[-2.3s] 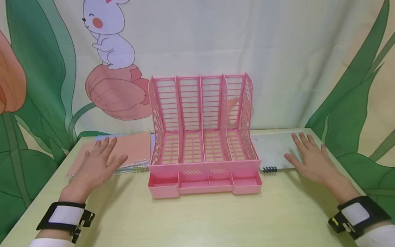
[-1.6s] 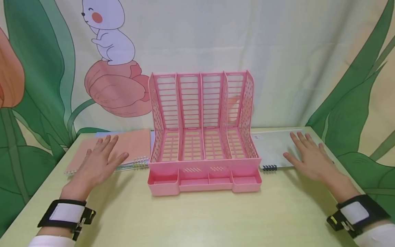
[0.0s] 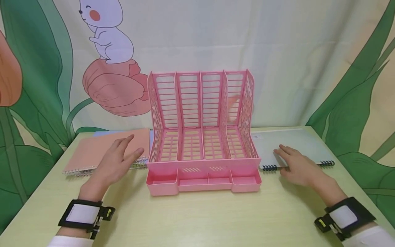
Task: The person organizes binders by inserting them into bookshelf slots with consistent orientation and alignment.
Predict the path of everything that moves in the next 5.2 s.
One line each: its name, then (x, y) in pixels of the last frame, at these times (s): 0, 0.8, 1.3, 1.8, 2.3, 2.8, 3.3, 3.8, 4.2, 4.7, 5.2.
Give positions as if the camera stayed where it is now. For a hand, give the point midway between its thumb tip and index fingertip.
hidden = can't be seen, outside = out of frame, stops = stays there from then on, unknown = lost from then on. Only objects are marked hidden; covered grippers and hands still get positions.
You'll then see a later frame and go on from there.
grey notebook with black spiral binding: (290, 145) (290, 145) (290, 145) (290, 143) (288, 139) (288, 135) (285, 132) (281, 129) (279, 128) (273, 128) (269, 126)
left hand: (140, 140) (156, 141) (162, 148) stops
right hand: (264, 155) (262, 157) (263, 159) (264, 157) (265, 152) (268, 148) (267, 143) (266, 139) (265, 137) (265, 136) (264, 133)

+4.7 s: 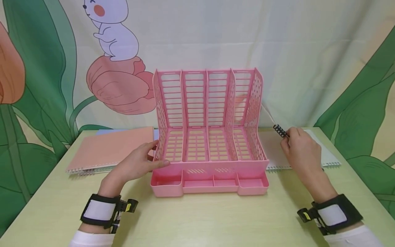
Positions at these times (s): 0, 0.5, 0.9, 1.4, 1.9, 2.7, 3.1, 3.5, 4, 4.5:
grey notebook with black spiral binding: (285, 131) (281, 128) (280, 126) (279, 123) (279, 121) (280, 121) (283, 121) (286, 122) (290, 121) (294, 120)
right hand: (273, 137) (271, 135) (271, 134) (271, 133) (271, 131) (275, 128) (278, 127) (281, 126) (286, 126) (293, 125)

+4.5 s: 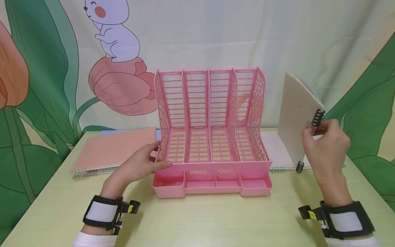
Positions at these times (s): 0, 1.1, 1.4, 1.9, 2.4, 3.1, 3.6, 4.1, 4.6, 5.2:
grey notebook with black spiral binding: (297, 120) (303, 119) (302, 118) (302, 118) (302, 119) (302, 116) (302, 113) (304, 111) (303, 108) (305, 105)
right hand: (296, 125) (299, 130) (300, 131) (299, 130) (300, 129) (300, 127) (301, 125) (301, 124) (302, 123) (306, 120)

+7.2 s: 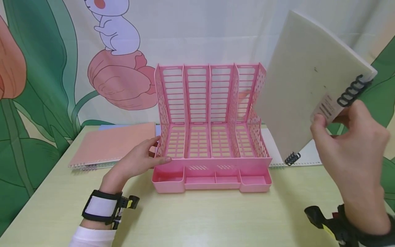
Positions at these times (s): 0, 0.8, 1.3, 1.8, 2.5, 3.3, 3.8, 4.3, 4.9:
grey notebook with black spiral binding: (306, 84) (283, 78) (270, 80) (262, 79) (255, 80) (251, 86) (249, 90) (249, 95) (248, 100)
right hand: (307, 108) (286, 99) (273, 100) (265, 99) (258, 99) (253, 103) (249, 105) (247, 108) (245, 112)

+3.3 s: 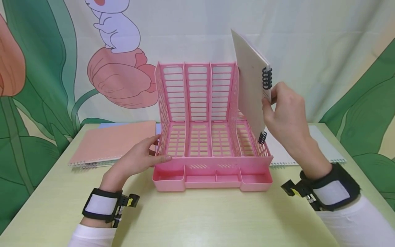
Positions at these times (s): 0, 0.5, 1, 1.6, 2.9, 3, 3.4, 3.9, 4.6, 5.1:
grey notebook with black spiral binding: (252, 85) (250, 89) (250, 94) (249, 99) (247, 109) (247, 109) (244, 111) stops
right hand: (254, 102) (250, 104) (248, 107) (245, 110) (241, 120) (241, 120) (239, 124) (238, 127) (247, 128) (264, 130)

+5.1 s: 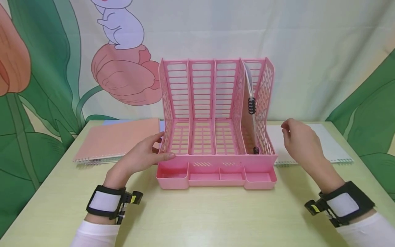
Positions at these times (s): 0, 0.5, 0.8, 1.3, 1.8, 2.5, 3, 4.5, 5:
white notebook with pale green spiral binding: (323, 143) (323, 143) (323, 143) (323, 143) (305, 142) (305, 143) (308, 143) (312, 140) (313, 138)
right hand: (269, 128) (276, 145) (279, 153) (276, 153) (274, 155) (273, 154) (274, 153) (277, 142) (278, 138)

